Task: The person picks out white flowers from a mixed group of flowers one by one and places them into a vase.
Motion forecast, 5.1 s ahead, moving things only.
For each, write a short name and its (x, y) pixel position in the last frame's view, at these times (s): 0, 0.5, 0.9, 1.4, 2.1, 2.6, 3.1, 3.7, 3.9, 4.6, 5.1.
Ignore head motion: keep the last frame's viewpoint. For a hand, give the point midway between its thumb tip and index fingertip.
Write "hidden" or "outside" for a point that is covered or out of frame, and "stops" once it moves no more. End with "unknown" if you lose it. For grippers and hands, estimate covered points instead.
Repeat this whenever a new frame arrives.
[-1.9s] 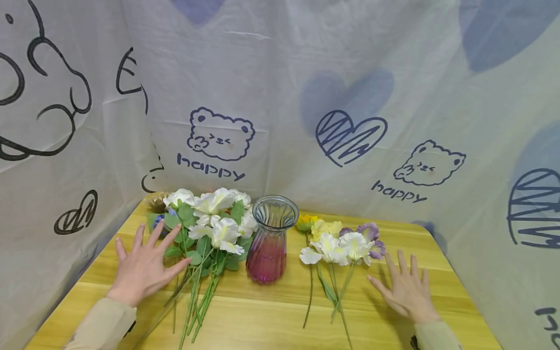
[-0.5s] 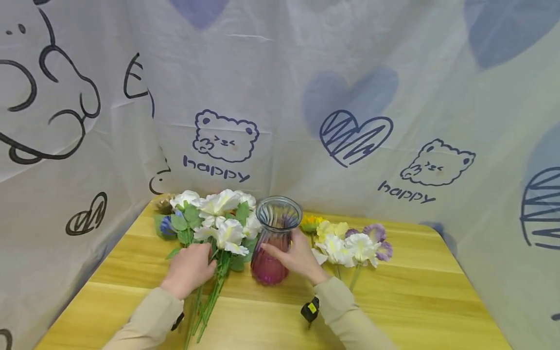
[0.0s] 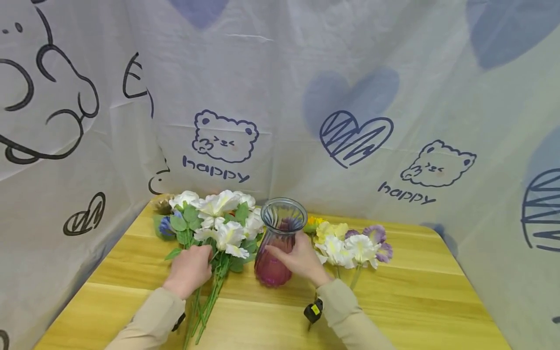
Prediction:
purple ribbed glass vase: (277, 244) (290, 242) stops
white iris with thin stem: (228, 238) (226, 229) (227, 210) (238, 176) (252, 87) (306, 137) (327, 211) stops
left hand: (210, 259) (213, 251) (220, 230) (232, 201) (262, 129) (299, 168) (301, 202) (274, 204) (257, 207) (215, 232) (217, 247)
right hand: (270, 232) (284, 231) (284, 232) (283, 232) (284, 234) (284, 234) (287, 231) (285, 231) stops

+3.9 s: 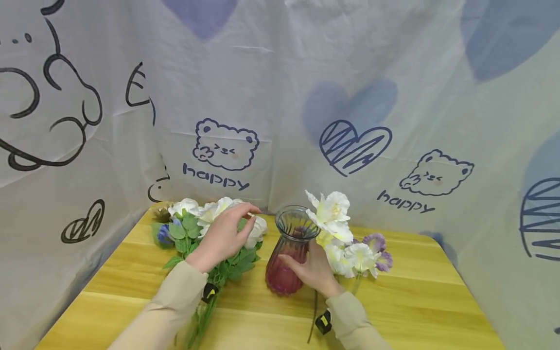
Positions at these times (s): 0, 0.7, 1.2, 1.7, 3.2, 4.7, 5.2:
white iris with thin stem: (217, 211) (217, 211) (217, 211) (217, 211) (216, 214) (229, 157) (244, 109)
left hand: (258, 214) (215, 240) (216, 255) (219, 261) (221, 237) (240, 202) (256, 167)

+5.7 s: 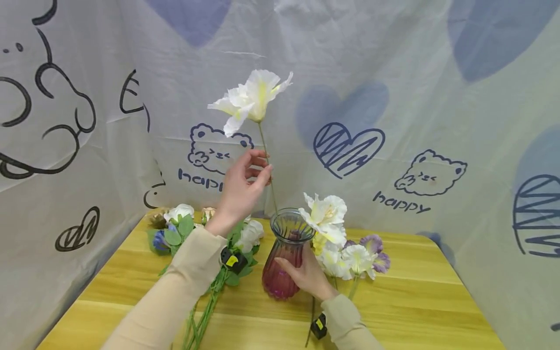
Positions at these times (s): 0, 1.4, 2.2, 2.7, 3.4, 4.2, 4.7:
white iris with thin stem: (255, 104) (305, 203) stops
left hand: (270, 164) (268, 215) (236, 219) (224, 235) (226, 278) (222, 297) (222, 294)

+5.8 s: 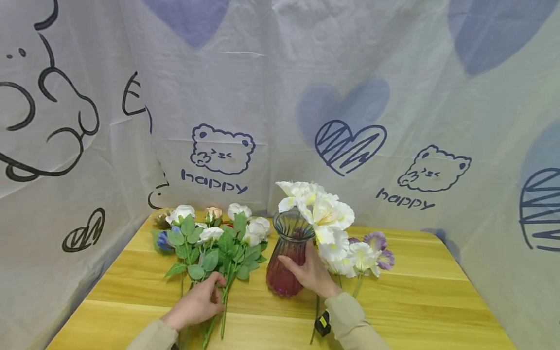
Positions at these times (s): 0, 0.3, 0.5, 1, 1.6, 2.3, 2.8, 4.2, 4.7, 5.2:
single white rose with leafy stem: (255, 233) (256, 232) (256, 232) (255, 236) (248, 230) (236, 203) (231, 179) (255, 116) (271, 139) (272, 158)
left hand: (228, 291) (231, 283) (234, 279) (229, 287) (229, 283) (229, 255) (234, 228) (277, 178) (288, 191) (286, 203)

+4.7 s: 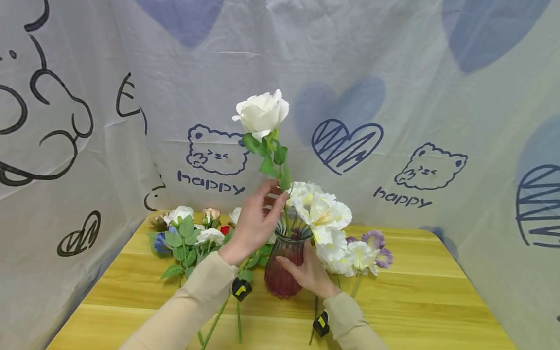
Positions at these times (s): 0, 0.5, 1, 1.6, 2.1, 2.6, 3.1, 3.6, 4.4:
single white rose with leafy stem: (267, 139) (269, 158) (257, 169) (258, 182) (258, 201) (257, 186) (267, 183) (273, 205) (275, 199)
left hand: (285, 191) (283, 204) (276, 204) (279, 203) (278, 213) (271, 208) (275, 207) (259, 210) (230, 231)

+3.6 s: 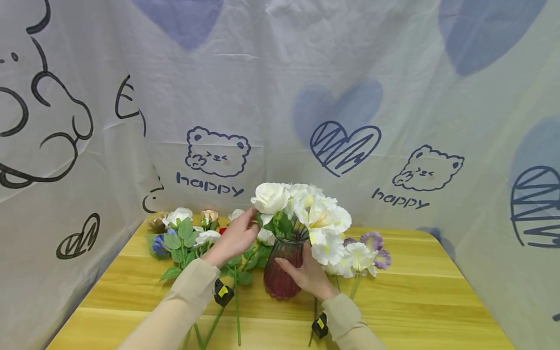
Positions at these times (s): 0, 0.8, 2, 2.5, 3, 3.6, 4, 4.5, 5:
left hand: (258, 212) (229, 233) (199, 286) (201, 293) (199, 286) (210, 286) (208, 289) (209, 291) (211, 286)

